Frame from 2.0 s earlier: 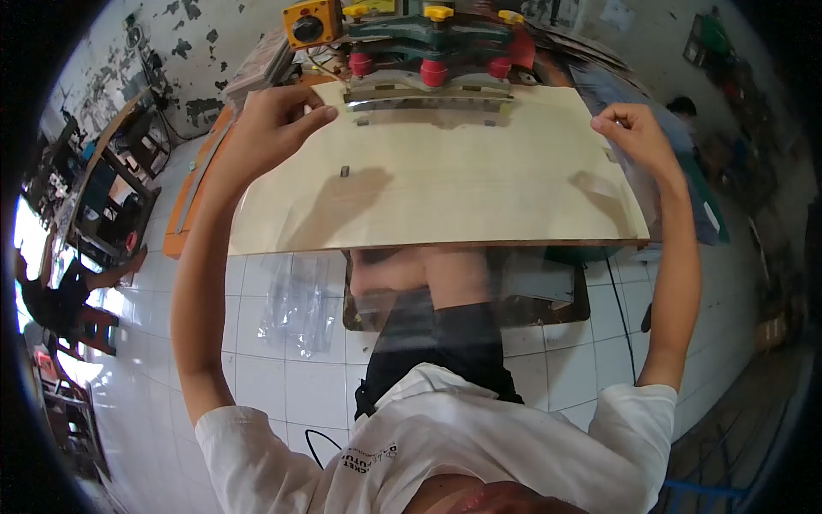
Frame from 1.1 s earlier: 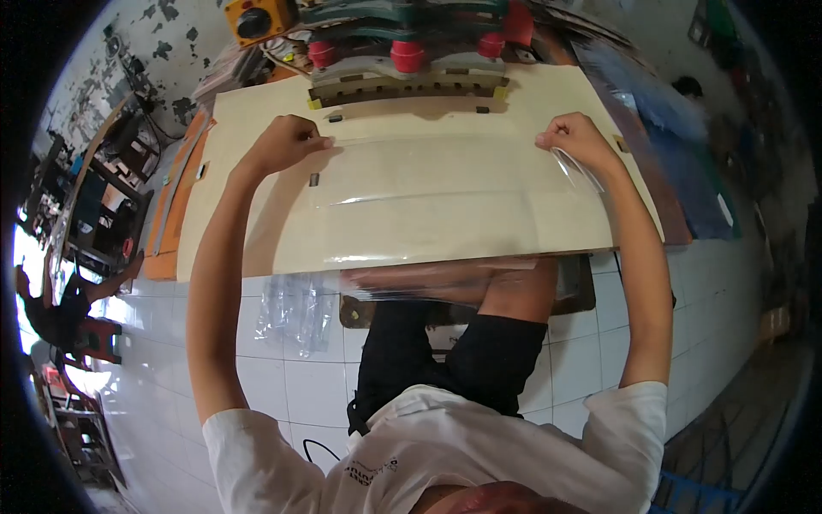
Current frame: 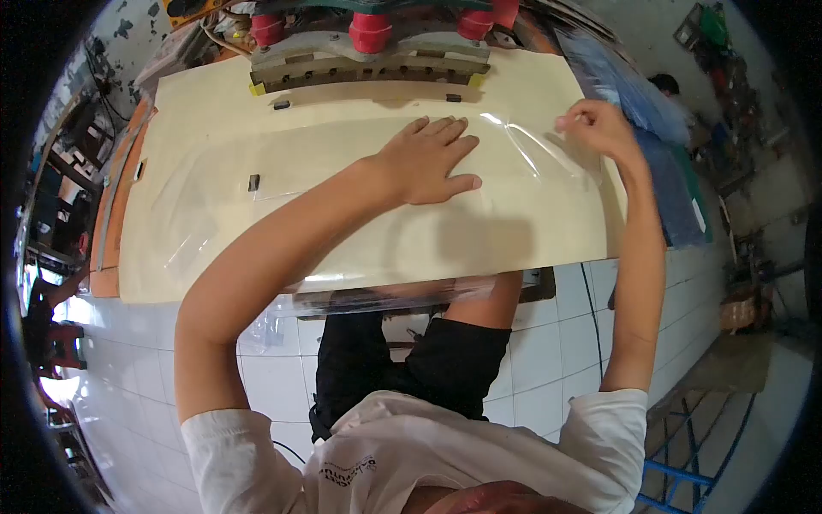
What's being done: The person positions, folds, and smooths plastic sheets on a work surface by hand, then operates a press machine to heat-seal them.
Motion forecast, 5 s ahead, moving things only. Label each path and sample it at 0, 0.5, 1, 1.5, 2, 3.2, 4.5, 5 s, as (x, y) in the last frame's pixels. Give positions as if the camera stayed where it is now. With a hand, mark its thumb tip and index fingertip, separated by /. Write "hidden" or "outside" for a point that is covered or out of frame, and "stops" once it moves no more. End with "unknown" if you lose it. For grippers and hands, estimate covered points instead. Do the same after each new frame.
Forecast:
large clear plastic sheet: (385, 206) (389, 198) (393, 207) (392, 200) (391, 202) (393, 206) (422, 215) (427, 220)
left hand: (474, 183)/(468, 137) (470, 174)/(468, 130) (468, 177)/(473, 134) (482, 198)/(498, 150) (481, 191)/(485, 142) (478, 187)/(477, 140) (475, 186)/(485, 143) (476, 187)/(484, 144)
right hand: (559, 126)/(572, 127) (613, 162)/(612, 148) (529, 259)/(532, 246) (500, 291)/(499, 277) (502, 286)/(503, 274) (504, 282)/(507, 271) (557, 302)/(523, 282) (522, 297)/(505, 296)

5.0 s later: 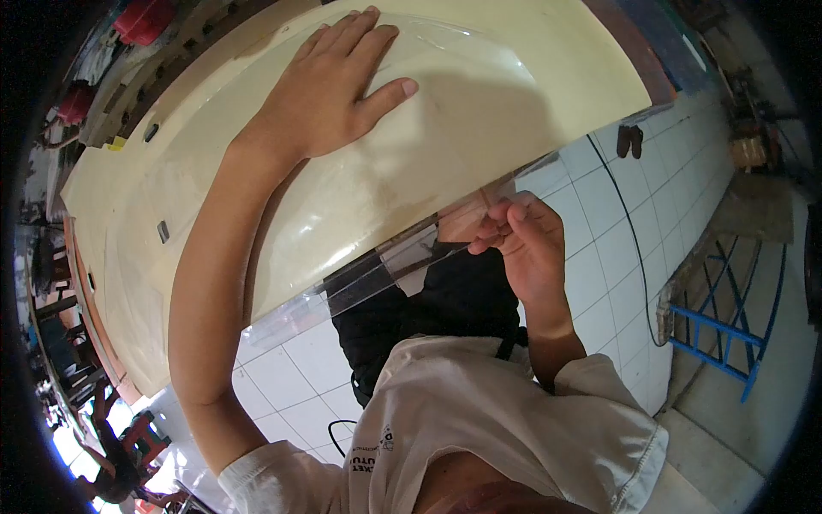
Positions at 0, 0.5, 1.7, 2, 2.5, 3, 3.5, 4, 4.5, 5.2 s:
large clear plastic sheet: (353, 161) (354, 160) (342, 162) (343, 163) (343, 166) (346, 162) (344, 158) (318, 150) stops
right hand: (520, 209)/(497, 214) (507, 204)/(493, 217) (494, 207)/(485, 227) (497, 206)/(489, 226) (509, 205)/(487, 233) (523, 206)/(482, 231) (540, 187)/(507, 192) (523, 9)/outside (453, 81)/(443, 30) (186, 172)/(179, 151)

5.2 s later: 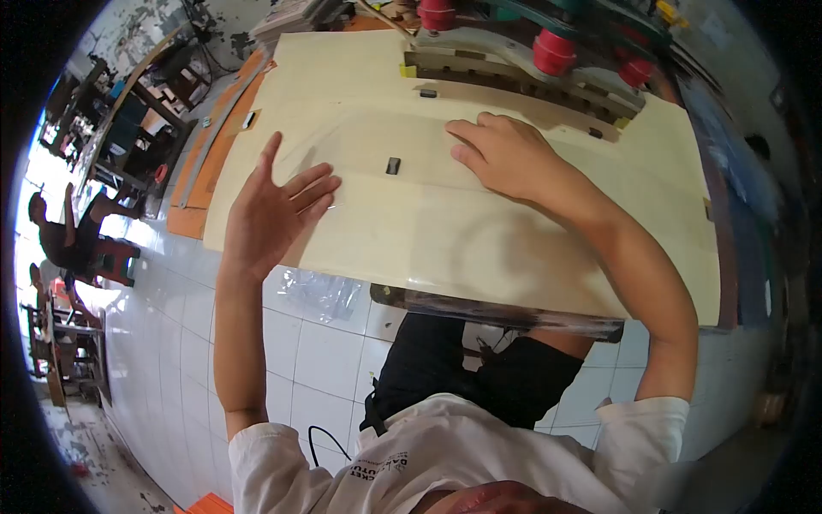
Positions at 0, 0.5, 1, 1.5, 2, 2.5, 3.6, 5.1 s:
large clear plastic sheet: (501, 212) (503, 212) (508, 211) (489, 216) (497, 214) (501, 215) (484, 223) (485, 224)
left hand: (265, 156)/(288, 136) (245, 96)/(217, 100) (234, 170)/(232, 139) (332, 277)/(335, 276) (362, 290)/(368, 284) (379, 286)/(382, 272) (397, 316)/(387, 281) (410, 298)/(408, 281)
right hand: (460, 155)/(456, 135) (460, 147)/(449, 124) (461, 140)/(447, 116) (460, 135)/(446, 113) (462, 130)/(445, 112) (454, 124)/(424, 94) (465, 132)/(431, 121) (461, 130)/(431, 120)

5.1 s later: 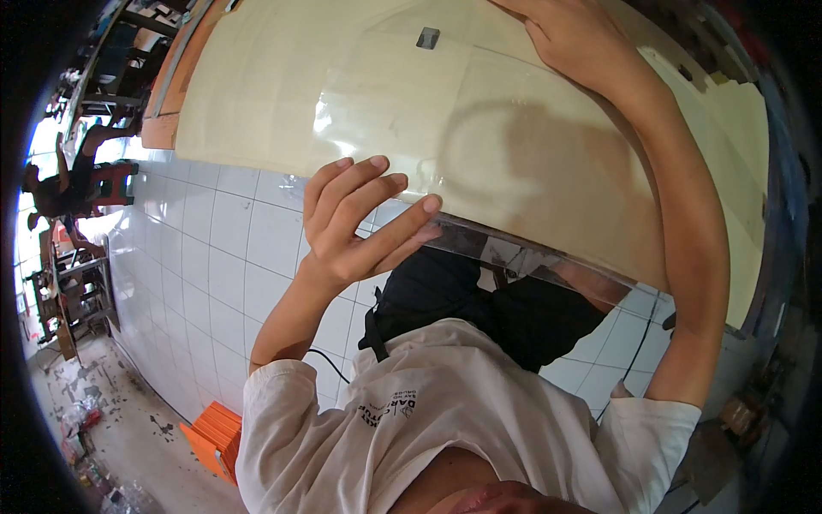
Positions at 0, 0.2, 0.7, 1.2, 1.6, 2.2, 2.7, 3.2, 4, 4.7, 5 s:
large clear plastic sheet: (539, 135) (539, 133) (551, 131) (557, 130) (562, 133) (581, 132) (596, 142) stops
left hand: (433, 221)/(434, 201) (432, 221)/(433, 201) (435, 233)/(433, 204) (433, 233)/(431, 203) (414, 221)/(430, 201) (176, 9)/(156, 2) (495, 172)/(502, 115) (503, 170)/(498, 110) (452, 317)/(463, 322) (505, 366)/(515, 371) (510, 166)/(524, 116)
right hand: (533, 9)/outside (537, 9)/outside (535, 12)/outside (539, 17)/outside (540, 20)/outside (539, 23)/outside (538, 27)/(525, 11) (583, 118)/(552, 64) (667, 227)/(675, 198) (678, 234)/(687, 204) (759, 244)/(766, 231)

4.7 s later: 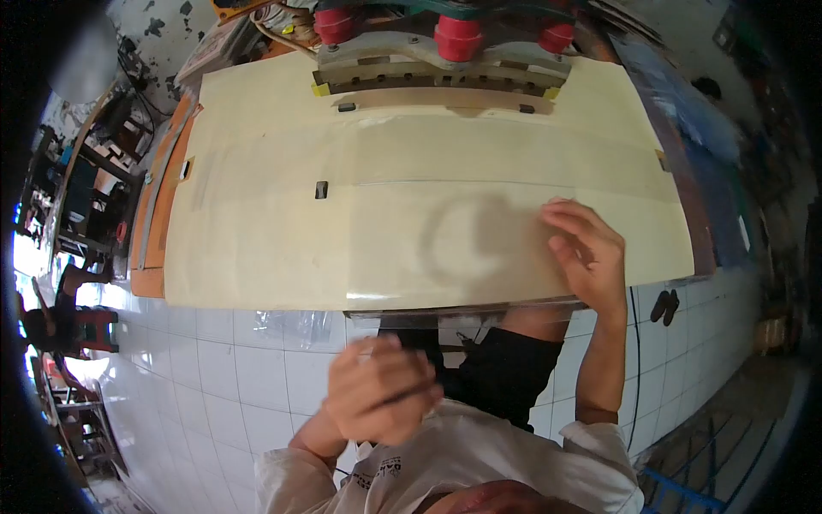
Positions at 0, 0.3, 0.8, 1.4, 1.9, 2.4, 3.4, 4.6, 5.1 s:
small clear plastic sheet: hidden hidden (682, 184) (671, 168) (528, 170) (495, 176) (466, 166) (458, 142) (447, 139)
left hand: (429, 392)/(431, 391) (384, 263)/(381, 228) (399, 262)/(390, 227) (394, 263)/(383, 229) (393, 262)/(384, 228) (395, 263)/(385, 229) (398, 261)/(386, 226) (359, 136)/(356, 132) (359, 140)/(362, 131)
right hand: (550, 243)/(547, 217) (656, 195)/(659, 180) (660, 186)/(675, 182) (668, 187)/(678, 178) (547, 203)/(543, 175) (603, 166)/(602, 134) (563, 183)/(558, 149) (549, 180)/(550, 159) (552, 171)/(550, 159)

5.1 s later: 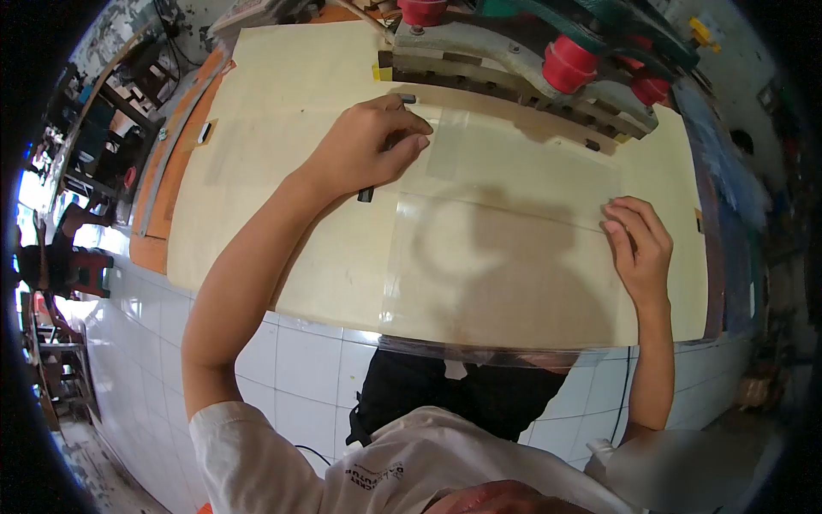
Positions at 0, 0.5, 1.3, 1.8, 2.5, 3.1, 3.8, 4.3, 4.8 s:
small clear plastic sheet: (516, 164) (519, 164) (513, 159) (510, 160) (510, 165) (525, 178) stops
left hand: (419, 143)/(422, 131) (418, 143)/(423, 133) (420, 142)/(417, 135) (413, 137)/(414, 130) (419, 140)/(424, 130) (425, 148)/(429, 135) (423, 145)/(427, 135) (426, 149)/(426, 132) (420, 213)/(435, 140)
right hand: (610, 222)/(612, 210) (619, 216)/(621, 215) (600, 220)/(603, 214) (598, 223)/(601, 220) (594, 228)/(595, 223) (629, 204)/(626, 184) (621, 208)/(616, 183) stops

